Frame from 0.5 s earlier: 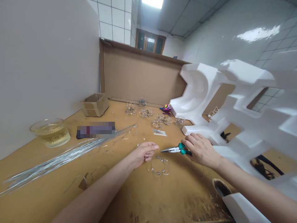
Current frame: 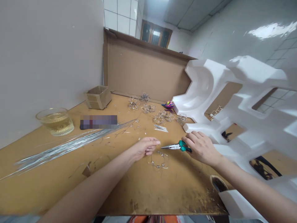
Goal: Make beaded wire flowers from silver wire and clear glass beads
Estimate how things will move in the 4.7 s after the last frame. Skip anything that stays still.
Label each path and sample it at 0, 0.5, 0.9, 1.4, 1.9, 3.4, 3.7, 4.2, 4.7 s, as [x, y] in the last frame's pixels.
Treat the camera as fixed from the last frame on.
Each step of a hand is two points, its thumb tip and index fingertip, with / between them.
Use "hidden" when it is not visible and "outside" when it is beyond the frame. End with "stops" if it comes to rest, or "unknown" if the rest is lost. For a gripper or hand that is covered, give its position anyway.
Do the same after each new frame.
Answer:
green-handled needle-nose pliers: [179, 146] [179, 147] [179, 148] [186, 150] [189, 144] [177, 150] [178, 152] [181, 149] [176, 147]
short silver wire piece: [160, 146] [161, 148] [161, 149] [164, 148] [164, 142] [160, 151] [161, 150] [156, 138] [160, 147]
left hand: [161, 143]/[157, 144] [161, 145]/[158, 146] [162, 145]/[159, 146] [166, 148]/[162, 149] [163, 146]/[158, 147] [162, 148]/[158, 149] [163, 147]/[159, 149] [157, 139]/[155, 142] [162, 146]/[158, 149]
right hand: [186, 144]/[183, 141] [187, 146]/[183, 142] [188, 147]/[183, 145] [202, 154]/[195, 154] [198, 149]/[192, 144] [187, 148]/[180, 144] [191, 154]/[186, 152] [183, 156]/[184, 154] [175, 149]/[174, 144]

